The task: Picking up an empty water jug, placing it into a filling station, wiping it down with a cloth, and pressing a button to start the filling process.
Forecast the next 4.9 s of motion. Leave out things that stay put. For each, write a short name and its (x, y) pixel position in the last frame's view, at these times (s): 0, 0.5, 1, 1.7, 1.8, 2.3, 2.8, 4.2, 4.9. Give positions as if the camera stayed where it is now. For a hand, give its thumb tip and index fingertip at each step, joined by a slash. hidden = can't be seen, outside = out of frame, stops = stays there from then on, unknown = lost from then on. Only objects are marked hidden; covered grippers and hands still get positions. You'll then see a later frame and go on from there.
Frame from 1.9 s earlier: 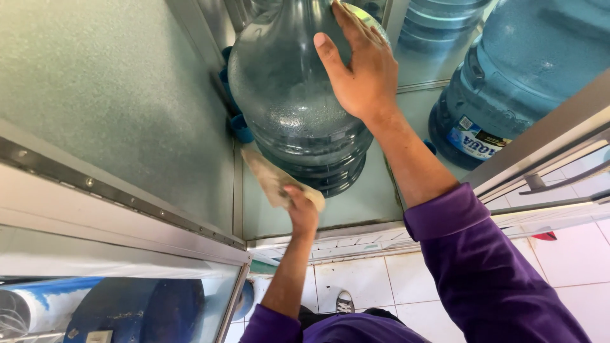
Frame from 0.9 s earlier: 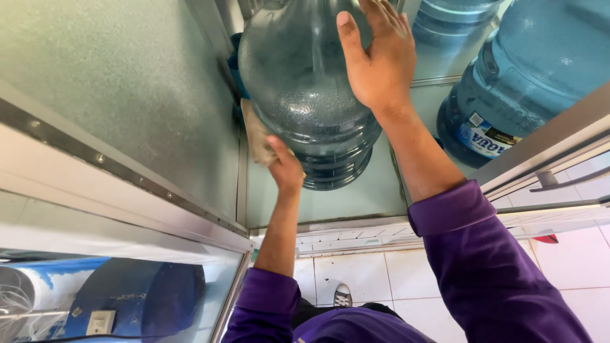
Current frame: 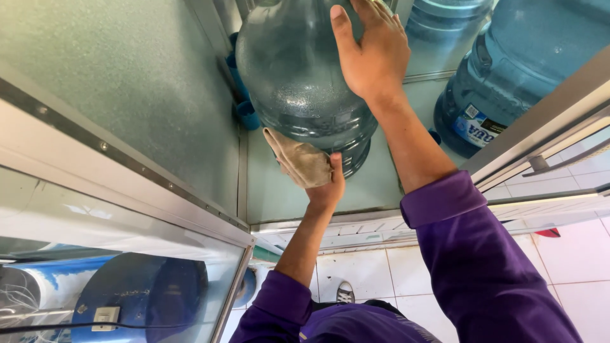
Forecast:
beige cloth: (300, 160) (259, 138) (293, 156) (341, 166) (338, 164) (335, 179) (335, 184) (265, 163) (296, 185)
left hand: (336, 154)/(280, 142) (264, 137)/(271, 137) (327, 156)/(291, 141) (357, 174)/(366, 152) (355, 176)/(367, 154) (359, 188)/(363, 169) (338, 190)/(356, 172) (250, 153)/(262, 163) (313, 185)/(314, 182)
right hand: (339, 13)/outside (338, 13)/outside (337, 10)/outside (339, 10)/outside (338, 11)/outside (341, 8)/outside (343, 10)/outside (338, 15)/(344, 4) (338, 13)/outside

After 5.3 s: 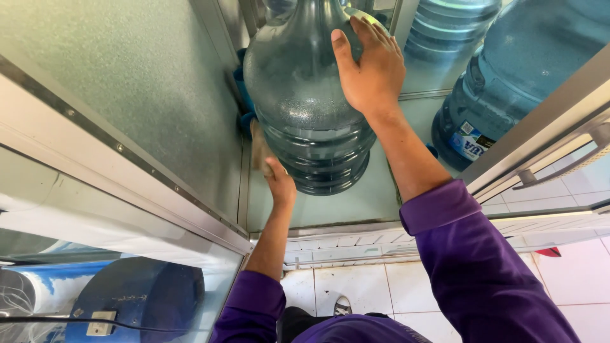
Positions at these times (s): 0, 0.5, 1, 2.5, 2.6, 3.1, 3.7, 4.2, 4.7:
beige cloth: (261, 150) (241, 105) (243, 104) (246, 136) (256, 150) (273, 187) (265, 190) (275, 192) (280, 190)
left hand: (266, 159)/(277, 154) (250, 112)/(249, 103) (267, 115)/(261, 101) (278, 154)/(264, 136) (282, 163)/(274, 152) (297, 195)/(278, 181) (274, 195)/(280, 201) (282, 205)/(271, 194) (277, 213)/(283, 192)

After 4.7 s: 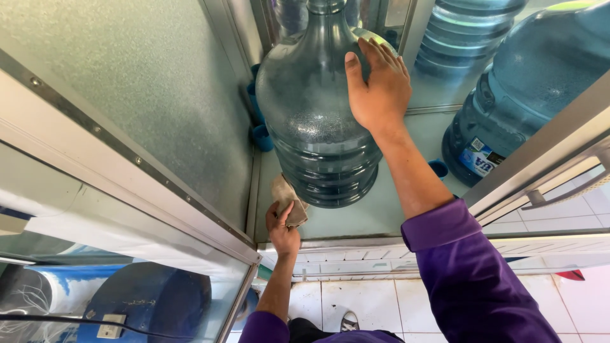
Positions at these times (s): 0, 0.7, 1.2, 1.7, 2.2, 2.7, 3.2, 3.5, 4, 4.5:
beige cloth: (290, 202) (291, 198) (289, 199) (287, 199) (277, 198) (276, 197) (280, 222) stops
left hand: (286, 223)/(292, 203) (307, 219)/(295, 201) (304, 219)/(294, 202) (292, 218)/(288, 200) (295, 213)/(275, 199) (297, 214)/(282, 198) (257, 129)/(236, 109) (273, 100)/(270, 75) (265, 106)/(270, 80) (273, 110)/(276, 83)
right hand: (351, 55)/(360, 41) (351, 55)/(358, 41) (355, 56)/(358, 42) (360, 57)/(359, 43) (359, 57)/(359, 43) (357, 52)/(358, 40) (366, 58)/(361, 45) (359, 64)/(356, 53) (362, 62)/(353, 54) (367, 73)/(358, 61)

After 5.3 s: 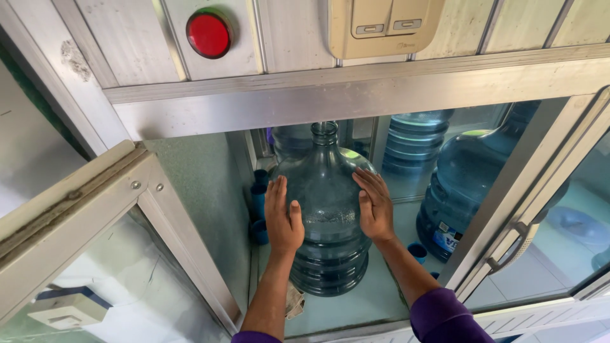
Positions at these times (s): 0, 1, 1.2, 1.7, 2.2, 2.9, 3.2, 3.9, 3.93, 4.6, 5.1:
left hand: (293, 199)/(286, 177) (291, 199)/(293, 179) (291, 198)/(292, 178) (291, 196)/(292, 176) (291, 197)/(292, 176) (291, 196)/(291, 175) (289, 197)/(291, 175) (287, 197)/(290, 176) (286, 197)/(289, 177) (287, 209)/(288, 187) (287, 210)/(288, 188)
right hand: (365, 189)/(352, 173) (366, 192)/(354, 173) (366, 192)/(355, 173) (366, 192)/(355, 172) (365, 191)/(354, 171) (365, 192)/(354, 171) (363, 192)/(353, 172) (356, 200)/(350, 180) (356, 202)/(351, 181) (340, 95)/(351, 12) (336, 92)/(349, 11)

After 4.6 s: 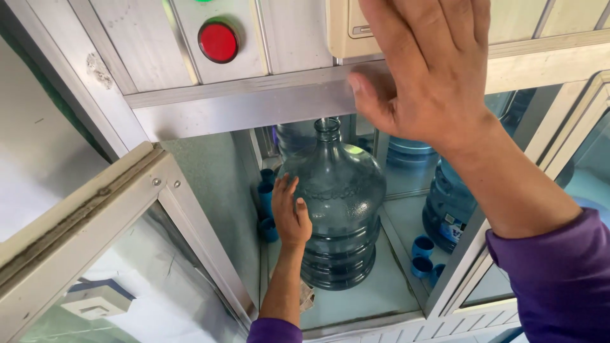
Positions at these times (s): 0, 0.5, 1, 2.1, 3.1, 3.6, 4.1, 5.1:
clear ribbed water jug: (334, 210) (334, 210) (334, 210) (334, 210) (334, 210) (334, 210) (334, 210) (307, 181)
beige cloth: (306, 295) (306, 295) (306, 295) (306, 295) (306, 295) (306, 295) (281, 257) (297, 266)
left hand: (298, 201)/(297, 180) (298, 202)/(297, 181) (298, 201)/(296, 181) (297, 201)/(296, 180) (297, 187)/(294, 168) (293, 208)/(278, 191) (295, 262)/(285, 251) (315, 164)/(284, 155)
right hand: (354, 79)/outside (350, 76)/outside (345, 69)/outside (336, 77)/(342, 1) (344, 201)/(345, 173) (345, 208)/(348, 180) (344, 210)/(349, 179) (356, 133)/(346, 131)

